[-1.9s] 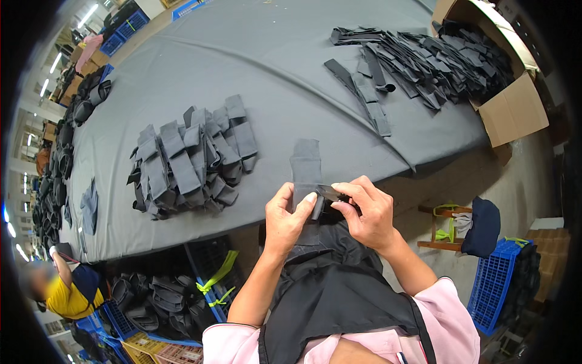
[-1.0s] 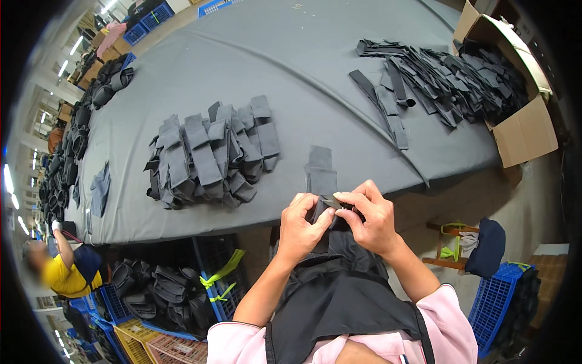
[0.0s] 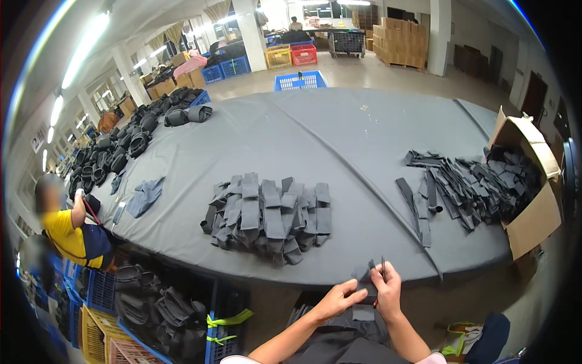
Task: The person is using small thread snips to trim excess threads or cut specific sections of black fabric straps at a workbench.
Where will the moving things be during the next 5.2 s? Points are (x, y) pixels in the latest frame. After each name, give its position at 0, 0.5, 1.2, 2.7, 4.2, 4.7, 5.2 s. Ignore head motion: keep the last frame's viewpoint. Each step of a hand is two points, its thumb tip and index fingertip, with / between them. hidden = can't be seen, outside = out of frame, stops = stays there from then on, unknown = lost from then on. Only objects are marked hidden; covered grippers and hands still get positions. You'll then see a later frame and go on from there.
black thread snips: (383, 268) (376, 277) (403, 273) (379, 291) (365, 294) (385, 299) (398, 283)
dark gray fabric strap with loops: (366, 291) (361, 282) (382, 282) (357, 284) (358, 289) (353, 285) (351, 262)
left hand: (364, 290)/(354, 299) (361, 279)/(351, 284) (378, 274)/(368, 284) (356, 269)/(354, 276) (357, 272)/(343, 285) (348, 264)/(354, 273) (339, 250)/(341, 261)
right hand: (370, 271)/(375, 276) (367, 273)/(370, 278) (394, 271)/(394, 274) (375, 296)/(378, 288) (371, 300)/(373, 291) (375, 303)/(381, 286) (390, 281)/(382, 283)

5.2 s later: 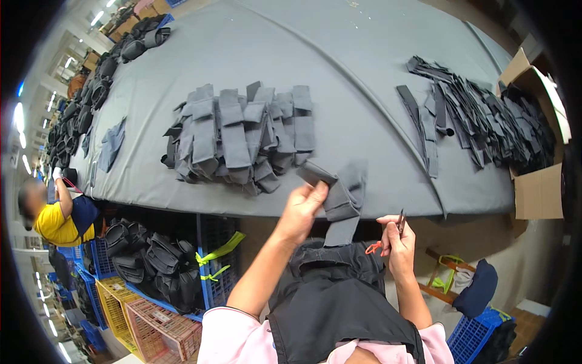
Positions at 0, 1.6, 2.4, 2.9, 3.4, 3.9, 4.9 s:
black thread snips: (400, 226) (416, 166) (364, 212) (379, 200) (376, 205) (375, 234) (364, 245)
dark gray fabric strap with loops: (340, 196) (225, 121) stops
dark gray fabric strap with loops: (429, 142) (407, 158) (343, 184) (359, 197) (365, 204) (351, 231) (347, 242)
right hand: (391, 221)/(380, 221) (402, 166)/(410, 163) (353, 215)/(355, 204) (357, 211)/(361, 195) (380, 216)/(378, 199) (365, 238)/(376, 221) (369, 250)/(370, 240)

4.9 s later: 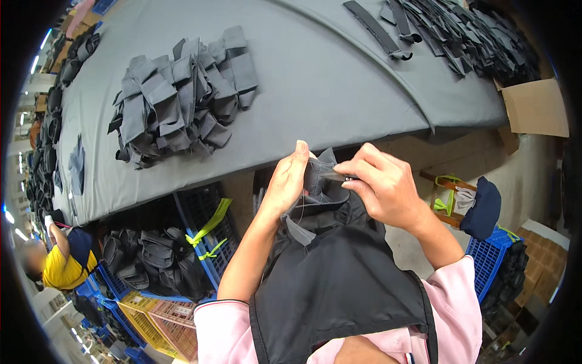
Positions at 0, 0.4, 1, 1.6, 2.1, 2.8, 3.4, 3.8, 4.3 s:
black thread snips: (340, 177) (334, 187) (340, 175) (358, 187) (347, 178) (329, 181) (344, 182) (330, 182) (347, 179)
dark gray fabric strap with loops: (318, 177) (318, 180) (316, 175) (322, 174) (324, 143) (302, 145) stops
left hand: (301, 138)/(318, 170) (305, 142)/(320, 174) (299, 143)/(313, 170) (306, 148)/(313, 168) (315, 178)/(316, 149) (315, 178)/(296, 151) stops
right hand: (349, 182)/(346, 168) (347, 192)/(338, 180) (349, 183)/(340, 168) (346, 192)/(339, 185) (354, 171)/(342, 161) (338, 190)/(337, 173) (340, 189)/(341, 176) (338, 191)/(338, 178) (341, 185)/(342, 174)

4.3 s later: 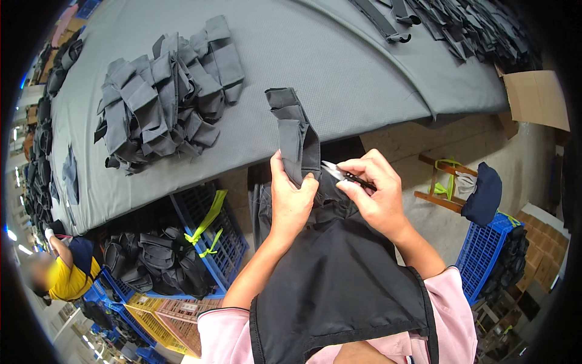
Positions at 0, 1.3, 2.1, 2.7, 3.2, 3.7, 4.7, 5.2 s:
black thread snips: (347, 177) (312, 201) (309, 202) (310, 182) (342, 175) (331, 174) (334, 182) (338, 188)
dark gray fabric strap with loops: (297, 139) (285, 153) (288, 152) (294, 148) (287, 143) (292, 149) (300, 157) (301, 159)
left hand: (312, 174)/(290, 146) (263, 146)/(296, 134) (266, 147)/(299, 136) (282, 157)/(309, 151) (274, 153)/(299, 143) (274, 151)/(301, 145) (283, 152)/(308, 150) (283, 153)/(307, 151)
right hand: (341, 183)/(342, 171) (321, 206)/(321, 194) (322, 208)/(322, 199) (324, 187)/(322, 177) (343, 182)/(349, 169) (339, 183)/(343, 169) (344, 192)/(347, 177) (337, 199)/(341, 181)

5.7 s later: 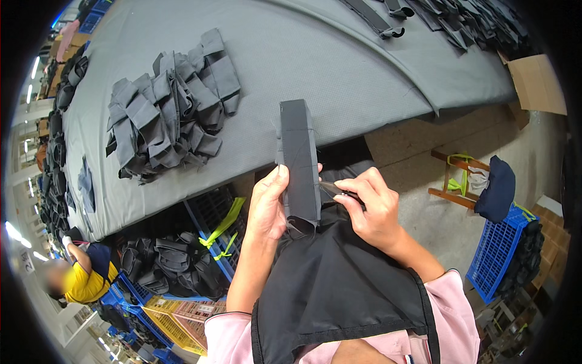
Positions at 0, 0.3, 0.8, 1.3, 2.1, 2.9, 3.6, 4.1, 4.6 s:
black thread snips: (338, 190) (337, 189) (329, 186) (333, 194) (329, 192) (301, 203) (300, 204) (335, 201) (342, 157)
dark gray fabric strap with loops: (299, 166) (297, 162) (301, 166) (306, 164) (299, 162) (287, 166) (292, 168) (302, 177) (304, 176)
left hand: (283, 163)/(305, 160) (283, 166)/(303, 160) (287, 168)/(305, 165) (290, 168)/(305, 168) (279, 165)/(302, 168) (307, 175)/(316, 178) (300, 170)/(328, 163) (283, 167)/(308, 146) (287, 164)/(308, 155)
right hand: (339, 196)/(343, 184) (340, 194)/(342, 182) (346, 191)/(344, 181) (337, 203)/(331, 190) (334, 202)/(336, 189) (301, 209)/(300, 194) (305, 210)/(304, 197) (311, 207)/(308, 191) (345, 167)/(347, 148)

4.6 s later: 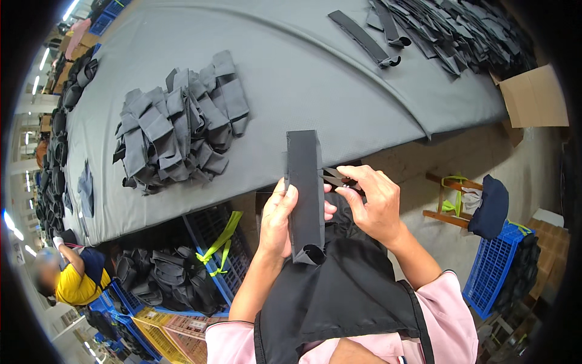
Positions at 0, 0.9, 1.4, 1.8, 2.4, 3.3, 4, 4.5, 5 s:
black thread snips: (340, 179) (351, 184) (331, 183) (345, 169) (354, 170) (354, 176) (362, 175) (361, 180) (370, 177)
dark gray fabric strap with loops: (306, 196) (309, 200) (315, 204) (319, 209) (317, 210) (317, 225) (320, 228) (326, 236) (327, 235)
left hand: (290, 184)/(309, 177) (294, 187)/(314, 180) (303, 192)/(320, 185) (311, 195)/(325, 187) (304, 184)/(320, 161) (309, 192)/(331, 169) (318, 199)/(341, 176) (326, 208)/(347, 187) (326, 210)/(349, 188)
right hand: (342, 188)/(344, 170) (346, 190)/(350, 177) (337, 190)/(336, 176) (338, 178)/(337, 160) (346, 177)/(354, 158) (355, 181)/(355, 165) (373, 182)/(364, 163) (374, 186)/(361, 173) (378, 188)/(367, 174)

